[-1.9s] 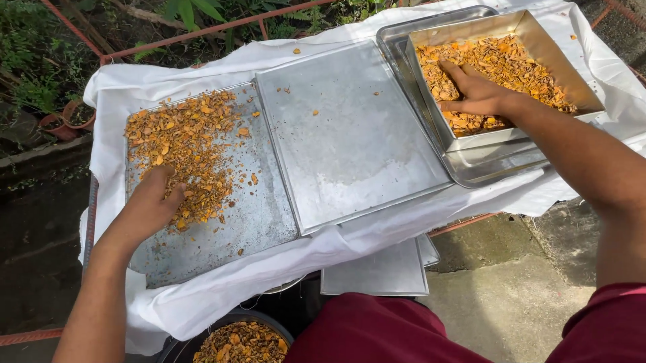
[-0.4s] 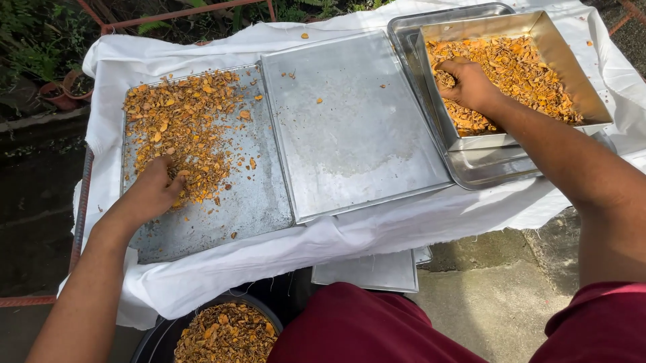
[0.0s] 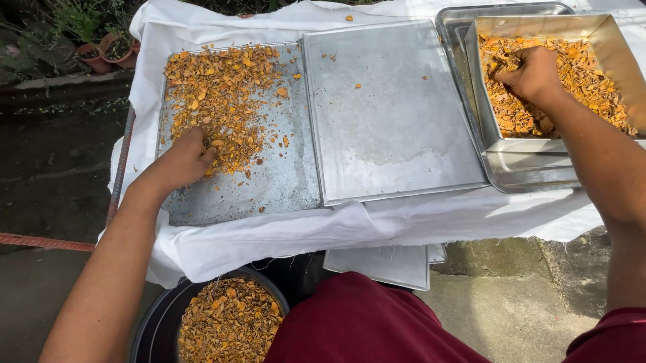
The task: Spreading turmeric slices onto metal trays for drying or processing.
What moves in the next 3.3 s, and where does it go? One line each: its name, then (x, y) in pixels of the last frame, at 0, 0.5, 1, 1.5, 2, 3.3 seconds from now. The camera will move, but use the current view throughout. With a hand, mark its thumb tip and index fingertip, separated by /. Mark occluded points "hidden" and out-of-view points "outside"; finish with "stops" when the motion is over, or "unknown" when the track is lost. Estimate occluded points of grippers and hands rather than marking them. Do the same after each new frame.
handful of turmeric slices: (505, 67) (524, 17) (301, 33) (283, 40) (291, 37) (275, 70)
left hand: (214, 150)/(207, 149) (220, 115)/(218, 126) (231, 95)/(219, 91) (239, 99)/(227, 92) (229, 98)/(216, 90) (222, 117)/(206, 99)
right hand: (495, 75)/(513, 74) outside (286, 17)/(291, 22) (263, 39)/(272, 37) (280, 38)/(285, 36) (253, 86)/(261, 59)

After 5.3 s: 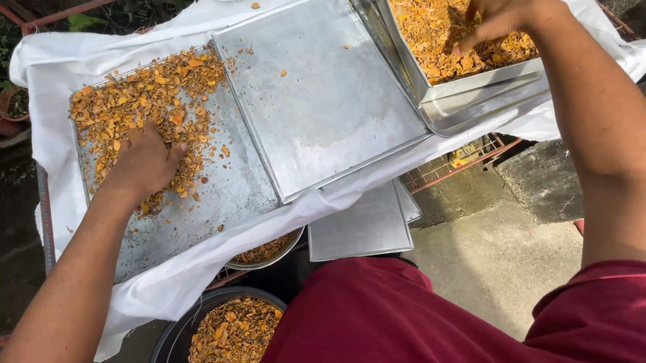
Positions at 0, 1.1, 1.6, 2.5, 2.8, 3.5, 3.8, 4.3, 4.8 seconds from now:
handful of turmeric slices: hidden (436, 52) (468, 37) (187, 71) (189, 87) (172, 77) (193, 71) (216, 77) (217, 84)
left hand: (182, 143)/(153, 133) (173, 152)/(148, 154) (170, 155)/(154, 161) (160, 164)/(149, 164) (160, 157)/(150, 154) (168, 161)/(158, 160) (169, 163)/(159, 163) (172, 166)/(159, 160) (177, 167)/(166, 169)
right hand: (461, 70)/(478, 34) (424, 63)/(430, 35) (453, 32)/(474, 25) (162, 63)/(168, 64) (164, 80)/(169, 80) (159, 82)/(167, 71) (183, 76)/(182, 48) (209, 84)/(214, 59) (211, 93)/(218, 78)

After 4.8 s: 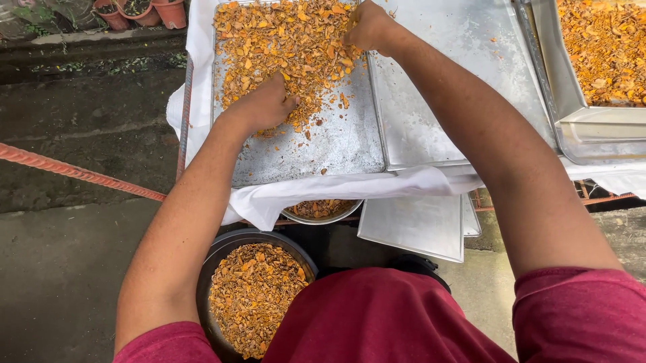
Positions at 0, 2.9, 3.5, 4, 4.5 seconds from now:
handful of turmeric slices: hidden outside outside (626, 47) (594, 36)
left hand: (299, 98)/(284, 97) (340, 331)/(340, 337) (412, 265)/(405, 272) (278, 68)/(293, 71) (253, 67)/(248, 62)
right hand: (342, 39)/(352, 26) outside outside (619, 51)/(638, 31) (575, 46)/(620, 4)

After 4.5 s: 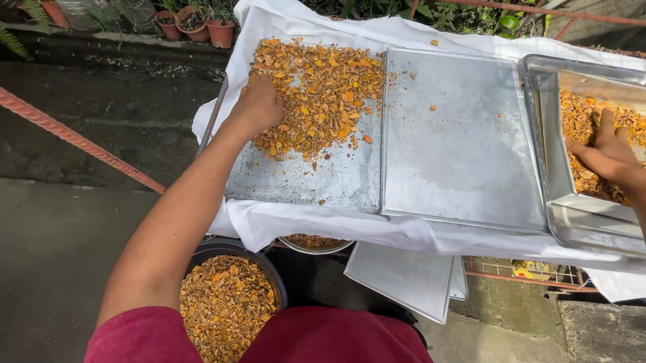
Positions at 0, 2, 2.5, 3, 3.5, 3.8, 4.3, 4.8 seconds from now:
handful of turmeric slices: (583, 131) hidden (298, 59) (284, 118) (240, 135) (232, 138) (239, 155) hidden
left hand: (274, 100)/(270, 95) (284, 44)/(283, 49) (267, 93)/(264, 91) (233, 113)/(233, 115) (223, 123)/(219, 111) (220, 140)/(215, 128) (213, 139)/(209, 139) (291, 109)/(271, 106)

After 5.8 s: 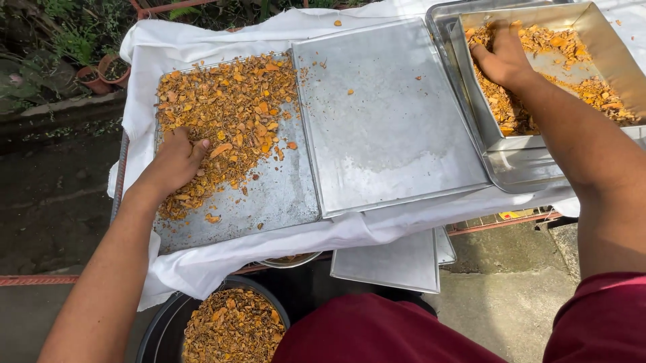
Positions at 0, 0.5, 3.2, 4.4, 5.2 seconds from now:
handful of turmeric slices: (481, 38) (478, 51) (281, 102) (257, 140) (244, 140)
left hand: (207, 139)/(195, 145) (201, 139)/(190, 146) (276, 78)/(279, 82) (241, 144)/(240, 131) (224, 149)/(216, 141)
right hand: (473, 45)/(489, 28) (460, 58)/(468, 37) (276, 90)/(277, 81) (250, 156)/(249, 122) (235, 147)/(230, 115)

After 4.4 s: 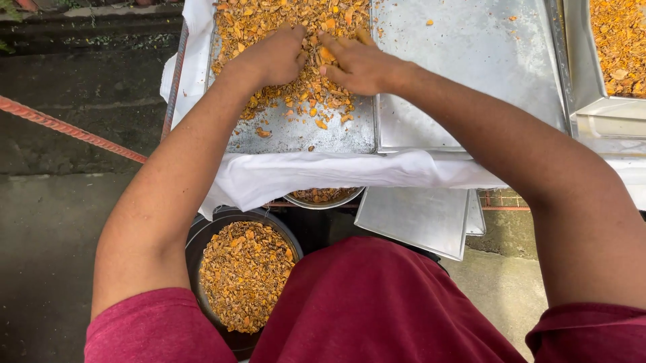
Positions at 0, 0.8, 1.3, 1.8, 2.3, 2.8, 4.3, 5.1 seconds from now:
handful of turmeric slices: (325, 56) (308, 58) hidden hidden hidden hidden hidden hidden
handful of turmeric slices: hidden hidden hidden outside (632, 66) (627, 67) (631, 46) outside
left hand: (305, 61)/(304, 48) (287, 62)/(278, 54) (305, 64)/(288, 45) (294, 63)/(277, 40) (296, 64)/(281, 39) (292, 66)/(278, 43) (287, 66)/(276, 70) (302, 59)/(294, 71)
right hand: (316, 71)/(318, 36) (299, 62)/(297, 26) (451, 10)/outside outside (639, 59)/(643, 57) (622, 88)/(612, 46) (615, 59)/(641, 60) outside

